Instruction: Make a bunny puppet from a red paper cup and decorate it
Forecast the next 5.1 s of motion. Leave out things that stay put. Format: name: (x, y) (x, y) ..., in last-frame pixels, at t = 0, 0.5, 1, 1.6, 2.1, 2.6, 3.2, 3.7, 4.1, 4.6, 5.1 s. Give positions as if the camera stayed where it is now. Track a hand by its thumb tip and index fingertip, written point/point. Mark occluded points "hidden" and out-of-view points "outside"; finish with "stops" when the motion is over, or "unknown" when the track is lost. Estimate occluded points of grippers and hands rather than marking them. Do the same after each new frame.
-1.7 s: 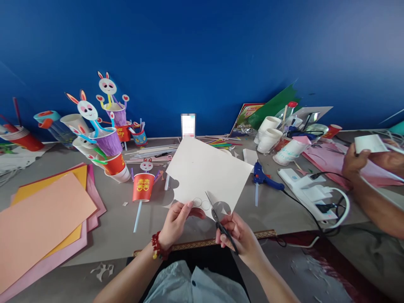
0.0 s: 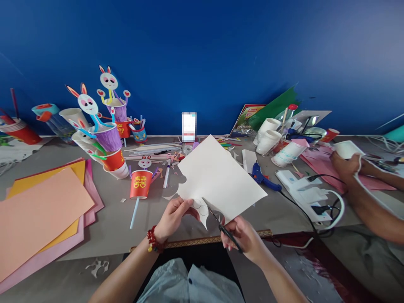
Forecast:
black-handled scissors: (220, 225) (220, 222) (218, 221) (234, 230) (219, 224) (221, 222) (223, 225) (220, 220) (221, 222) (220, 222) (220, 217)
large white paper sheet: (218, 178) (217, 178) (214, 176) (207, 168) (217, 176) (218, 178) (227, 185) (235, 188) (230, 198) (227, 203) (225, 205)
left hand: (192, 199)/(198, 211) (193, 199)/(198, 215) (194, 198)/(200, 214) (186, 191)/(192, 206) (194, 203)/(199, 221) (195, 201)/(199, 222) (197, 197)/(196, 209) (197, 203)/(200, 212) (197, 204)/(194, 219) (197, 202)/(189, 217) (200, 202)/(197, 213)
right hand: (219, 235)/(223, 226) (219, 232)/(220, 218) (218, 230)/(220, 219) (232, 242)/(241, 234) (225, 238)/(226, 225) (219, 236)/(227, 222) (218, 237)/(227, 225) (217, 228)/(224, 219) (216, 238)/(223, 222) (218, 236)/(222, 220) (217, 227)/(222, 214)

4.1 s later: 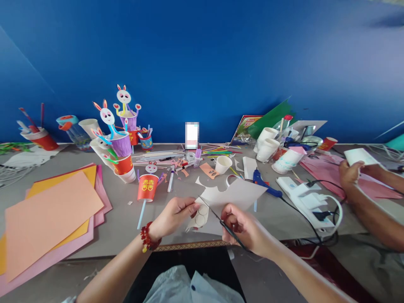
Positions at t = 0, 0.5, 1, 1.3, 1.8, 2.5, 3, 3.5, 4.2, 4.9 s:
black-handled scissors: (222, 222) (222, 222) (222, 218) (219, 209) (211, 198) (209, 187) (205, 188) (205, 186) (197, 206) (196, 205)
large white paper sheet: (231, 200) (228, 204) (226, 208) (218, 188) stops
small white paper cutout: (200, 215) (198, 215) (197, 212) (195, 203) (195, 202) (192, 191) (191, 189) (193, 193) (189, 191) (188, 192)
left hand: (200, 203)/(197, 218) (200, 202)/(193, 216) (203, 202)/(200, 213) (198, 193)/(193, 206) (195, 194)/(195, 204) (190, 186)/(193, 192) (189, 187)/(191, 191) (194, 193)/(194, 194) (185, 188)/(183, 193) (187, 187)/(184, 193)
right hand: (218, 236)/(224, 223) (219, 235)/(223, 221) (219, 227)/(223, 216) (216, 212)/(220, 209) (205, 202)/(207, 195) (204, 191)/(209, 184) (197, 193)/(201, 184) (198, 190)/(202, 181) (194, 214)/(196, 209) (193, 208)/(195, 207)

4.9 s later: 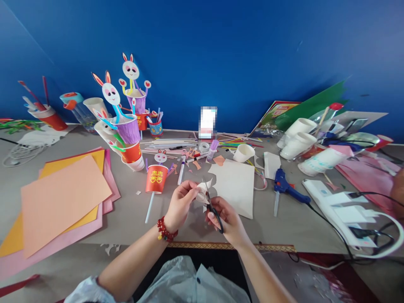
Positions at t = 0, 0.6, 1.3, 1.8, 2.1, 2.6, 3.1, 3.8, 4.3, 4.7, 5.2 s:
black-handled scissors: (210, 206) (210, 206) (212, 207) (215, 208) (216, 209) (218, 209) (219, 211) (220, 211) (222, 212) (222, 215) (220, 215)
left hand: (201, 187)/(197, 192) (202, 187)/(197, 192) (202, 187)/(198, 193) (203, 188)/(198, 193) (203, 189)/(199, 192) (204, 190)/(200, 193) (204, 190)/(201, 194) (206, 189)/(201, 193) (204, 188)/(202, 193) (204, 189)/(201, 194) (207, 194)/(203, 200)
right hand: (208, 212)/(208, 207) (207, 211)/(208, 208) (208, 211)/(209, 209) (211, 213)/(213, 210) (213, 214)/(214, 210) (214, 217)/(217, 211) (214, 218)/(218, 213) (216, 219)/(219, 215) (217, 219)/(219, 215) (222, 223)/(218, 216) (220, 223)/(218, 217)

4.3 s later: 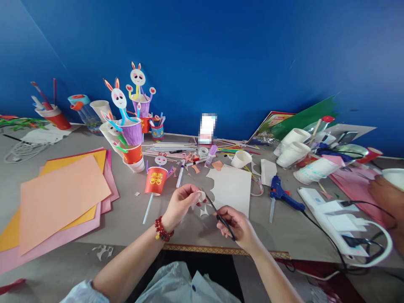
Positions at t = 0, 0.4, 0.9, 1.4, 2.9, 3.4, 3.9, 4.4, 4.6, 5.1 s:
black-handled scissors: (218, 215) (218, 218) (216, 218) (217, 218) (223, 194) (209, 212) stops
right hand: (214, 222)/(216, 218) (218, 225)/(215, 219) (217, 225)/(214, 220) (217, 224)/(215, 220) (211, 198)/(217, 192) (207, 218)/(205, 212) stops

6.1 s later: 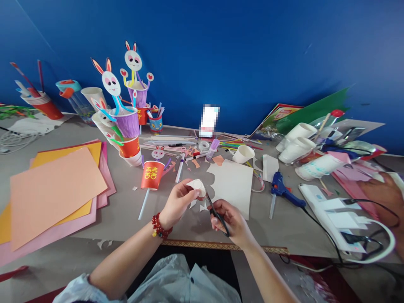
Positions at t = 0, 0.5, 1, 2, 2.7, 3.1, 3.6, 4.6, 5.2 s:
small white paper cutout: (198, 187) (198, 187) (199, 187) (200, 187) (202, 188) (203, 189) stops

